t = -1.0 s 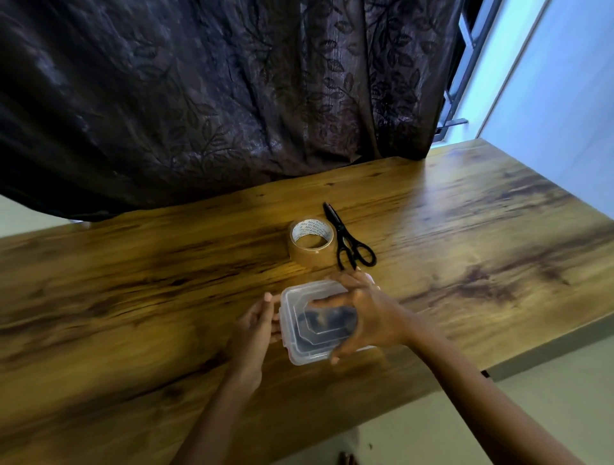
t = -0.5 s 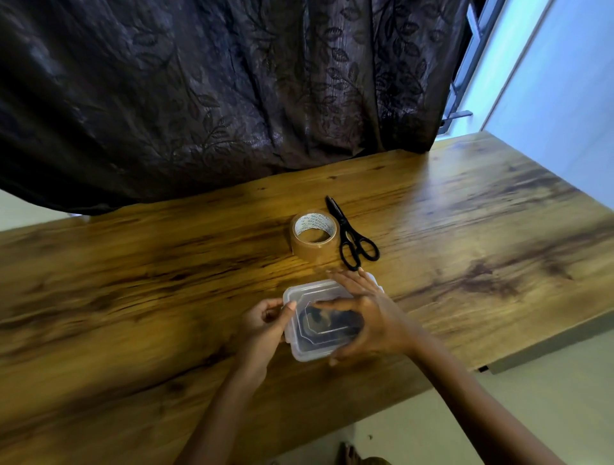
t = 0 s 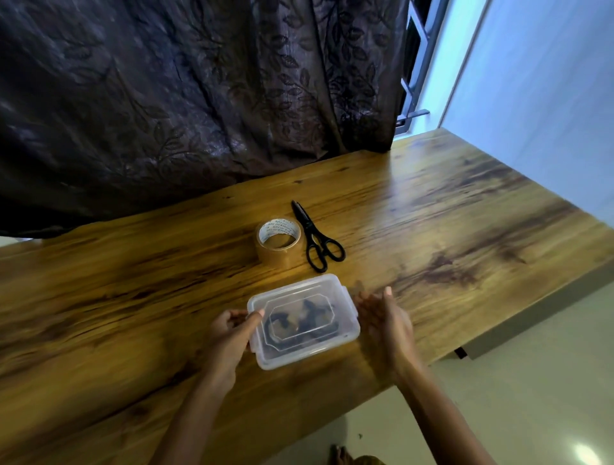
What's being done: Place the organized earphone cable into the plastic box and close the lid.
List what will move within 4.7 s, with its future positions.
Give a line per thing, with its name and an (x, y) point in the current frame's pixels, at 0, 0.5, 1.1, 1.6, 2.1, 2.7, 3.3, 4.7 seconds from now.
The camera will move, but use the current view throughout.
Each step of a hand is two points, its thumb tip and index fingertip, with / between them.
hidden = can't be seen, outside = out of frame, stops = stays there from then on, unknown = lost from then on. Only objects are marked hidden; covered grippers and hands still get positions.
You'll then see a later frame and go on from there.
clear plastic box with red latches: (303, 320) (302, 319) (304, 318) (302, 319) (298, 321) (299, 320) (303, 319) (501, 162)
left hand: (262, 314)/(254, 311) (261, 310)/(255, 314) (262, 307)/(254, 311) (261, 306)/(253, 310) (272, 336)/(257, 324) (263, 333)/(249, 309) (265, 334)/(255, 313) (443, 174)/(435, 170)
right hand: (384, 290)/(357, 297) (387, 294)/(354, 299) (398, 309)/(367, 279) (349, 316)/(350, 281) (296, 364)/(295, 280) (299, 346)/(323, 274) (332, 315)/(345, 277) (498, 173)/(522, 165)

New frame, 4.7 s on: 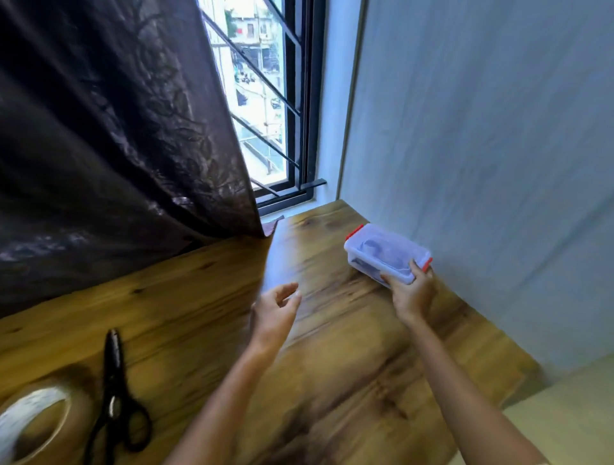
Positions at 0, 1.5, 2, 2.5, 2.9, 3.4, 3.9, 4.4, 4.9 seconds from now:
roll of brown packing tape: hidden (15, 444) (40, 429) (202, 357) (294, 332) (334, 328) (370, 331) (408, 324) (434, 312)
black scissors: (115, 403) (94, 414) (102, 408) (322, 335) (442, 332) (463, 312) (478, 318) stops
left hand: (298, 294)/(295, 284) (64, 445)/outside (84, 438)/(0, 409) (229, 384)/(173, 330) (319, 365)/(270, 309) (358, 362)/(307, 304) (393, 364)/(340, 302) (395, 355)/(358, 303) (379, 341)/(356, 309)
right hand: (381, 272)/(408, 260) outside/(123, 396) (73, 447)/(132, 389) (319, 385)/(334, 348) (445, 374)/(454, 344) (465, 343)/(474, 319) (381, 334)/(379, 336) (431, 331)/(434, 350) (453, 307)/(455, 327)

